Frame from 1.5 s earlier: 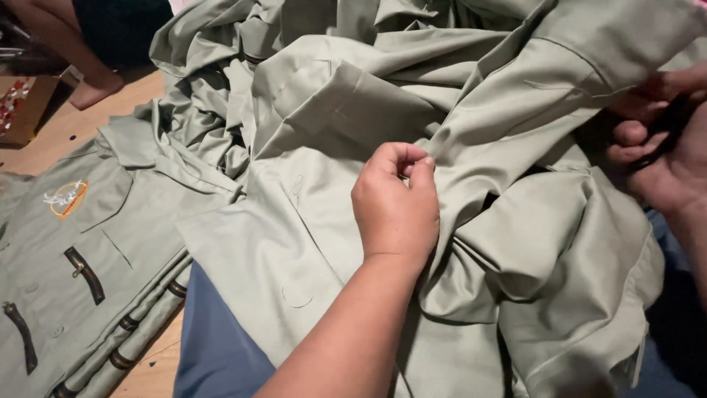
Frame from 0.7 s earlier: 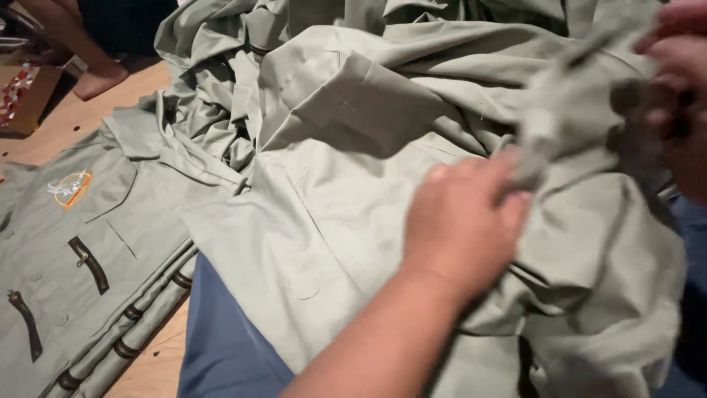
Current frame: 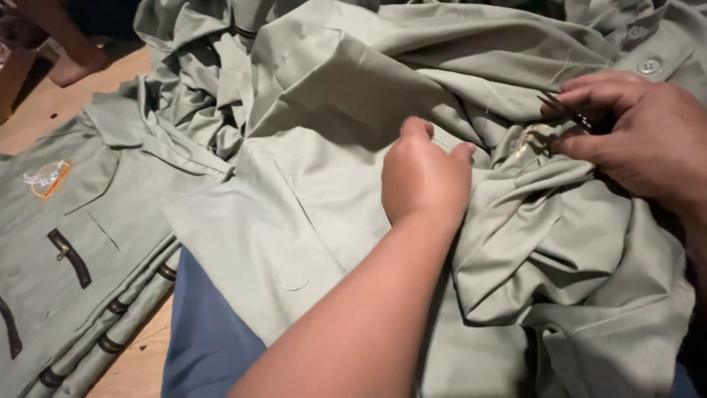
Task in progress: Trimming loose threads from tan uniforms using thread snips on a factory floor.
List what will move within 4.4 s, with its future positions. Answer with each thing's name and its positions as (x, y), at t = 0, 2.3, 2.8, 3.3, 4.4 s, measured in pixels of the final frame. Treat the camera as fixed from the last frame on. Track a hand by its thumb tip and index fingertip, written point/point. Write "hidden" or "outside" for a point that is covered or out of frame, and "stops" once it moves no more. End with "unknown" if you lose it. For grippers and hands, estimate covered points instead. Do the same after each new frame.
black thread snips: (574, 115) hidden hidden (694, 53) (619, 80)
crumpled tan uniform shirt: (508, 227) (510, 215) (513, 211) (520, 221) (515, 228)
left hand: (466, 147)/(430, 136) (444, 187)/(470, 159) (481, 157)/(474, 135) (568, 112)/(565, 132) (548, 133)/(532, 147)

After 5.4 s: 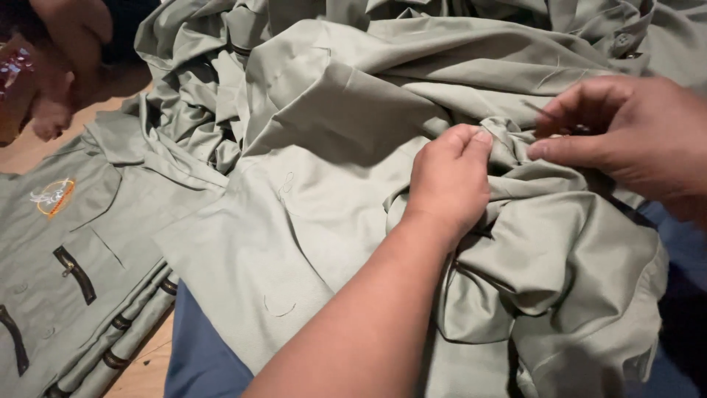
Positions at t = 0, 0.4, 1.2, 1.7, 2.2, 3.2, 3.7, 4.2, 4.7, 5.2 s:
black thread snips: (569, 122) (592, 97) (572, 101) (555, 112) (638, 57) (603, 76) (597, 80) (610, 89) (574, 93) (546, 98)
left hand: (488, 138)/(495, 152) (470, 135)/(484, 130) (476, 119)/(483, 124) (478, 120)/(482, 117) (538, 150)/(501, 126) (520, 94)/(535, 104) (524, 113)/(532, 122) (486, 119)/(490, 118) (498, 125)/(501, 127) (493, 127)/(495, 130)
right hand: (527, 149)/(543, 126) (547, 127)/(569, 114) (532, 127)/(533, 115) (523, 125)/(529, 120) (586, 71)/(596, 76) (555, 77)/(552, 79) (549, 84)/(549, 101) (574, 71)/(557, 82) (514, 110)/(517, 105) (536, 107)/(518, 108)

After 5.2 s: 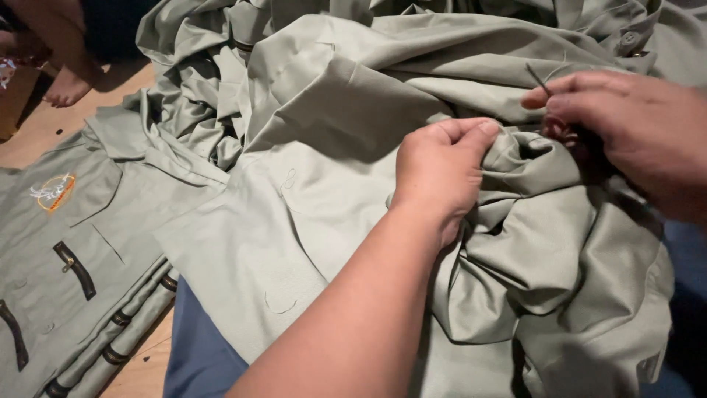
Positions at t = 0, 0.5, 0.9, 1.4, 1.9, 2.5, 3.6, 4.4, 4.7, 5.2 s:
black thread snips: (550, 95) (523, 119) (511, 127) (508, 128) (557, 108) (543, 114) (605, 67) (609, 67) (605, 79) (577, 86)
left hand: (496, 124)/(498, 127) (485, 124)/(491, 122) (490, 126)/(490, 122) (490, 128)/(488, 124) (527, 140)/(485, 111) (493, 128)/(480, 115) (502, 120)/(478, 113) (494, 96)/(507, 113) (502, 110)/(524, 72) (516, 145)/(494, 158)
right hand: (540, 104)/(521, 105) (530, 118)/(533, 119) (522, 120)/(527, 129) (520, 127)/(522, 132) (529, 141)/(546, 135) (509, 138)/(512, 115) (556, 86)/(564, 96) (555, 89)/(558, 88) (556, 95)/(568, 84) (537, 104)/(525, 103)

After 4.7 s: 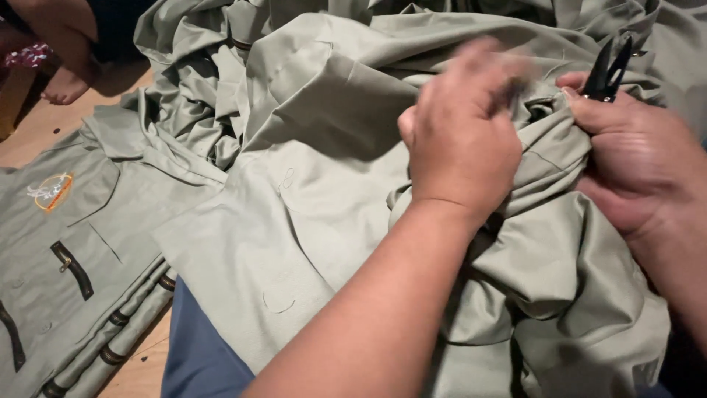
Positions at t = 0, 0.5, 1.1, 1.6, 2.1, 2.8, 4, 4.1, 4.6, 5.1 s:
black thread snips: (605, 77) (577, 85) (571, 98) (536, 137) (517, 142) (516, 142) (517, 148) (517, 150) stops
left hand: (502, 108)/(524, 70) (515, 143)/(494, 157) (510, 153)/(498, 134) (487, 149)/(480, 149) (488, 150)/(479, 140) (489, 154)/(483, 144) (493, 162)/(487, 144) (493, 164)/(489, 146) stops
right hand: (556, 94)/(568, 82) (537, 103)/(525, 102) (522, 116)/(529, 136) (543, 140)/(521, 134) (527, 153)/(520, 153) (524, 152)/(521, 156) (525, 154)/(526, 165) (525, 158)/(523, 171) stops

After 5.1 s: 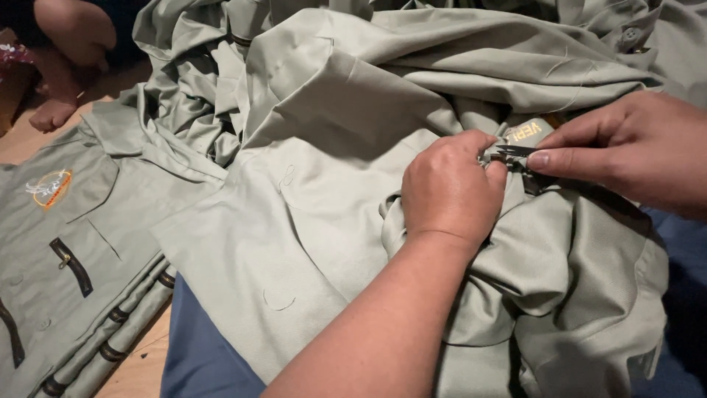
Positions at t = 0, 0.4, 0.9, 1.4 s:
black thread snips: (521, 151) (520, 153) (531, 134) (545, 106)
left hand: (495, 166)/(494, 145) (496, 167)/(495, 146) (493, 162)/(484, 151) (498, 149)/(481, 168)
right hand: (528, 159)/(528, 167) (525, 161)/(524, 170) (498, 153)/(490, 139) (513, 124)/(514, 147)

